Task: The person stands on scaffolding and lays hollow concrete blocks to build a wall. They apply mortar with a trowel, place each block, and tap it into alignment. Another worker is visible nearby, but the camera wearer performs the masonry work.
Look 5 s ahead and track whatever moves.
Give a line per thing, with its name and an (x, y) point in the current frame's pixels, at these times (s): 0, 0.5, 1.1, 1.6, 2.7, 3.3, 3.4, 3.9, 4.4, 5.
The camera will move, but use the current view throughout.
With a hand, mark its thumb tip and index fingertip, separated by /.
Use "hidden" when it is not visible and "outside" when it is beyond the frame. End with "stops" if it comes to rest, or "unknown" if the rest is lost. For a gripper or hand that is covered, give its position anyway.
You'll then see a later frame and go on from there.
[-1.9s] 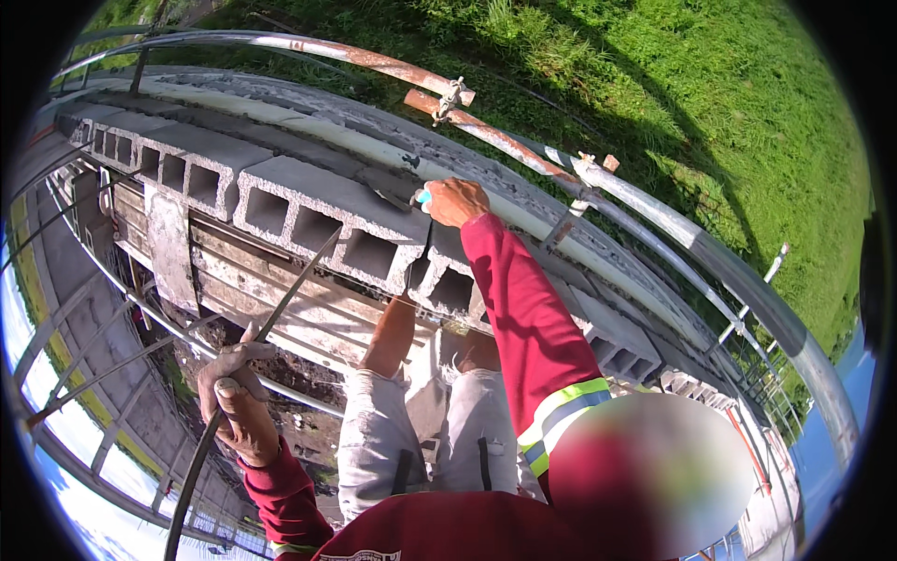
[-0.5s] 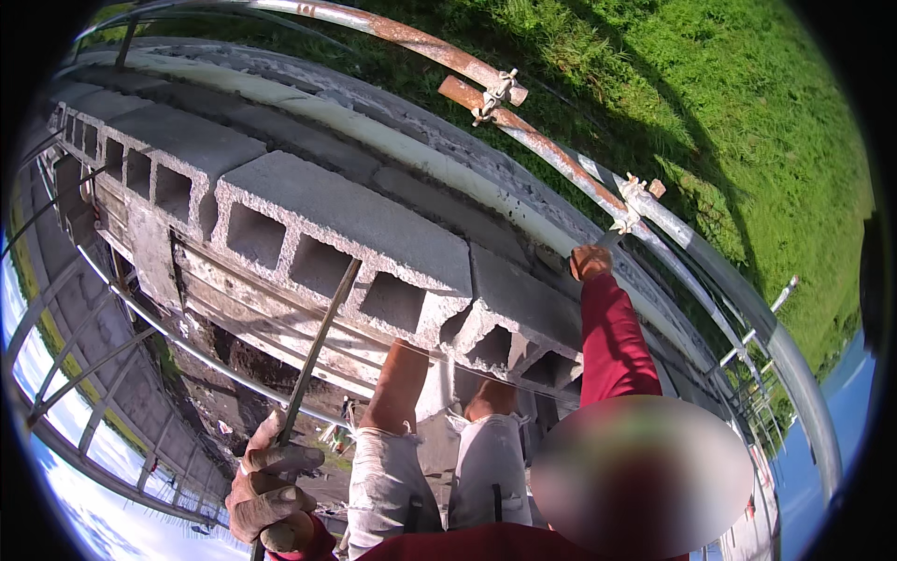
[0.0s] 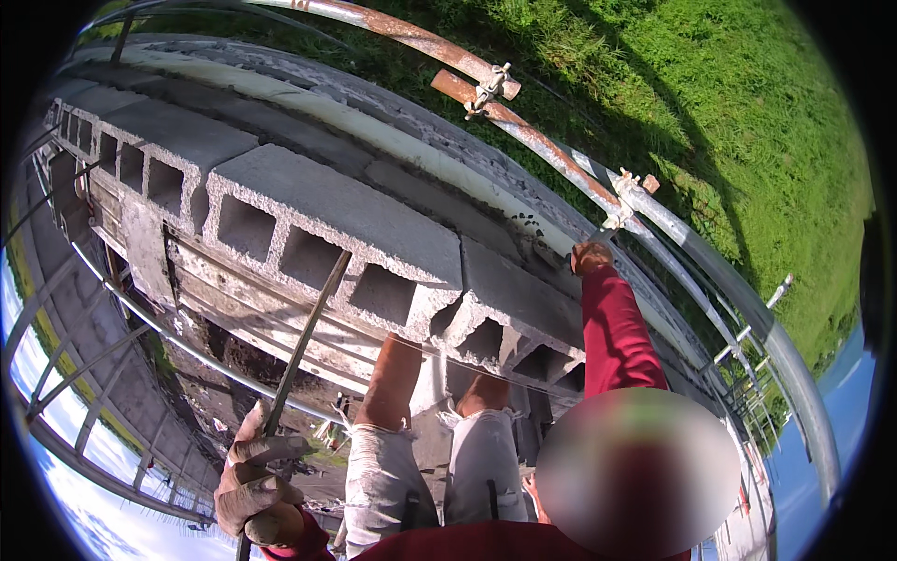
trowel with blue handle: (559, 261) (491, 216) (450, 194) (489, 213) (543, 257) (587, 305) (571, 297) (513, 394) (276, 426) (144, 151)
left hand: (239, 507)/(277, 493) (240, 535)/(270, 470) (224, 531)/(248, 497) (212, 525)/(236, 493) (218, 556)/(195, 482) (213, 501)/(204, 430) (219, 505)/(212, 432) (280, 519)/(230, 454) (220, 475)/(215, 456) (167, 367)/(168, 342)
right hand: (574, 252)/(578, 256) (517, 214)/(519, 214) (495, 198)/(489, 189) (524, 215)/(527, 209) (554, 267)/(562, 260) (595, 318)/(602, 303) (594, 321)/(600, 304) (524, 407)/(547, 379) (283, 443)/(300, 421) (141, 212)/(186, 177)

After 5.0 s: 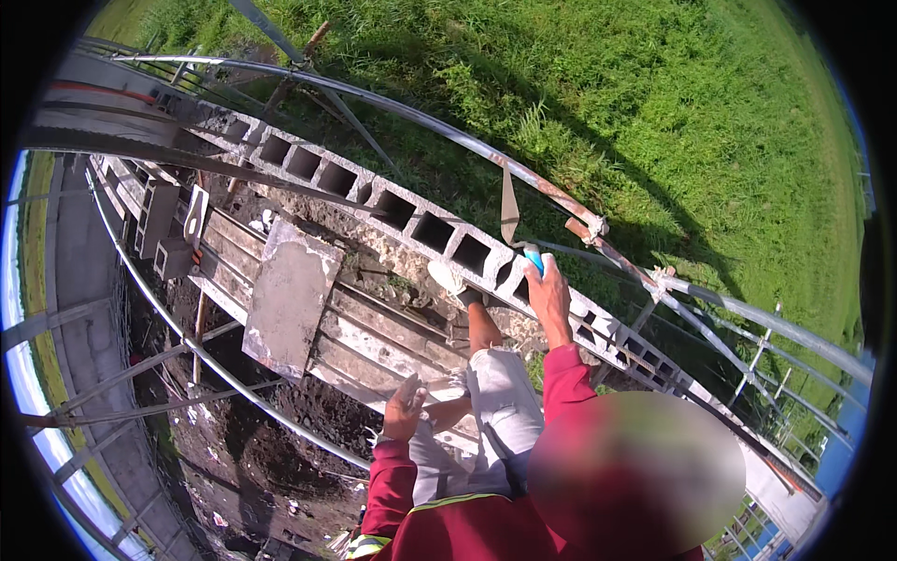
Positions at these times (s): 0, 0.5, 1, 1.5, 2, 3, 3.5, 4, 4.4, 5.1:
trowel with blue handle: (514, 231) (467, 212) (525, 258) (485, 240) (563, 278) (500, 251) (457, 212) (452, 209) (367, 164) (410, 188)
left hand: (425, 394)/(416, 377) (476, 334)/(445, 318) (475, 317)/(446, 309) (475, 316)/(448, 309) (477, 318)/(450, 306) (478, 316)/(450, 310) (480, 322)/(450, 314) (481, 317)/(450, 306) (479, 321)/(448, 310) (474, 313)/(444, 305)
right hand: (526, 264)/(546, 255) (484, 210)/(488, 210) (542, 255)/(544, 254) (510, 239)/(512, 238) (571, 267)/(574, 269) (514, 241)/(518, 240) (479, 214)/(480, 209) (472, 209)/(475, 207) (384, 166)/(390, 165) (431, 187)/(433, 189)

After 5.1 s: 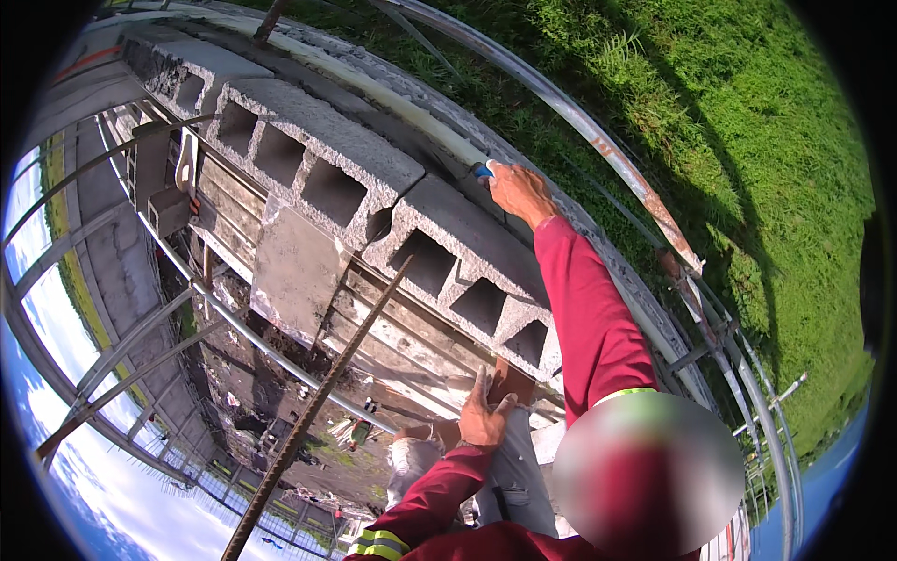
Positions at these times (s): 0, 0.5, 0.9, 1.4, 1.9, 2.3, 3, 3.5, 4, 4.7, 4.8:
trowel with blue handle: (464, 171) (572, 270) (574, 267) (547, 296) (479, 433) (238, 413) (81, 200) (95, 160) (109, 125) (152, 40) (182, 24)
left hand: (514, 396)/(480, 365) (509, 387)/(469, 361) (393, 392)/(356, 362) (301, 399)/(270, 385) (370, 458)/(362, 449) (347, 477)/(345, 466) (221, 361)/(223, 345) (118, 267)/(130, 248) (101, 266)/(109, 252) (63, 128)/(76, 108) (93, 140)/(108, 121)
right hand: (496, 179)/(499, 178) (589, 271)/(589, 270) (597, 287)/(605, 286) (578, 314)/(606, 313) (501, 457)/(530, 431) (253, 449)/(270, 428) (81, 219)/(84, 184) (91, 186)/(105, 145) (102, 166)/(116, 130) (142, 58)/(166, 46) (175, 35)/(197, 28)

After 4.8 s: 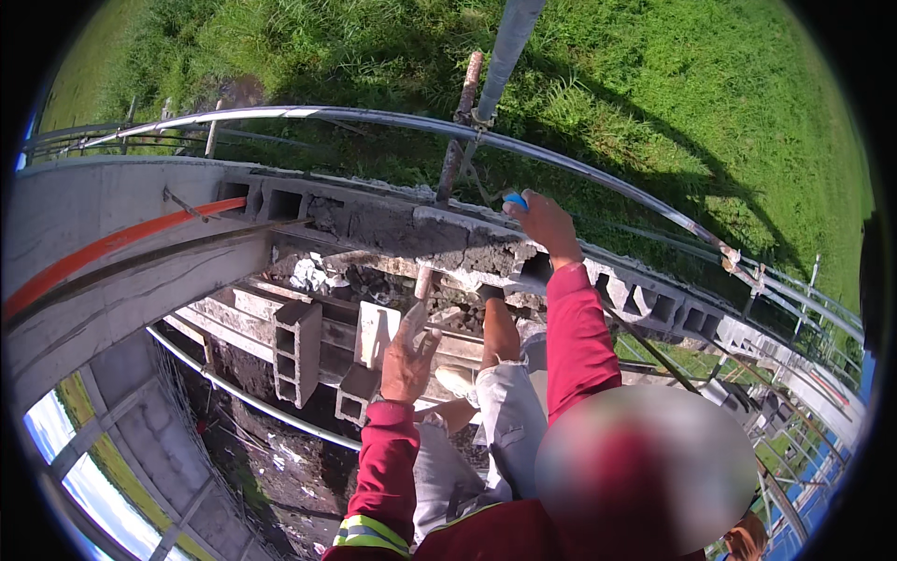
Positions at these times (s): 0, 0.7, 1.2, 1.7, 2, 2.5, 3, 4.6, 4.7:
trowel with blue handle: (491, 195) (478, 216) (539, 227) (513, 220) (606, 261) (353, 185) (418, 196) (294, 172) (292, 172)
left hand: (438, 339)/(417, 312) (502, 362)/(473, 332) (507, 358)/(474, 332) (508, 358)/(476, 329) (512, 357)/(480, 332) (515, 352)/(482, 329) (514, 345)/(479, 326) (481, 308)/(445, 307) (480, 307)/(445, 306)
right hand: (506, 209)/(525, 205) (502, 213)/(505, 209) (550, 217)/(559, 215) (536, 216)/(542, 215) (614, 251)/(619, 251) (378, 181)/(388, 177) (431, 183)/(433, 184) (306, 161)/(310, 161) (303, 161)/(307, 161)

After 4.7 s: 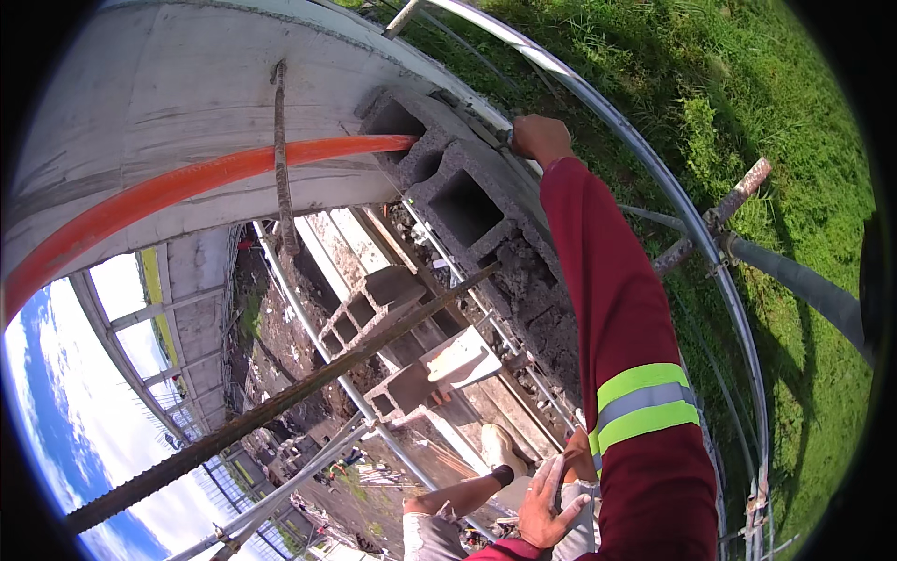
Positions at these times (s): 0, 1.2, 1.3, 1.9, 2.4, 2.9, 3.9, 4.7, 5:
trowel with blue handle: (495, 136) (487, 123) (483, 121) (506, 139) (528, 156) (539, 177) (582, 227) (570, 184) (593, 237)
right hand: (520, 133)/(523, 135) (507, 121)/(515, 118) (505, 119)/(514, 116) (533, 143)/(538, 148) (559, 159)/(564, 159) (562, 187)/(570, 187) (609, 234)/(611, 235) (580, 185)/(586, 185) (616, 239)/(624, 239)

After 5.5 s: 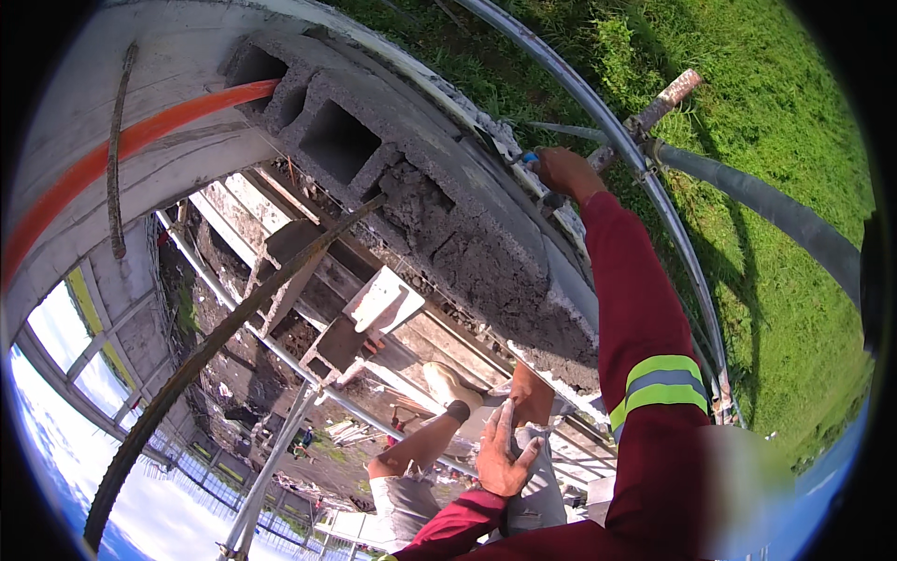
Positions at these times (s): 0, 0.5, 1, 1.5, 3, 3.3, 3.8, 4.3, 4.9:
trowel with blue handle: (507, 157) (538, 178) (568, 204) (602, 253) (618, 274) (556, 210) (559, 205) (509, 333) (642, 321)
left hand: (540, 440)/(508, 402) (542, 441)/(514, 401) (544, 443)/(516, 403) (544, 444)/(523, 403) (548, 442)/(528, 402) (548, 442)/(527, 401) (539, 447)/(520, 406) (470, 445)/(470, 424) (424, 443)/(396, 406)
right hand: (544, 171)/(547, 170) (557, 191)/(568, 189) (588, 218)/(597, 216) (627, 263)/(633, 251) (629, 285)/(636, 280) (572, 219)/(580, 212) (578, 212)/(590, 205) (526, 388)/(551, 351) (655, 336)/(662, 333)

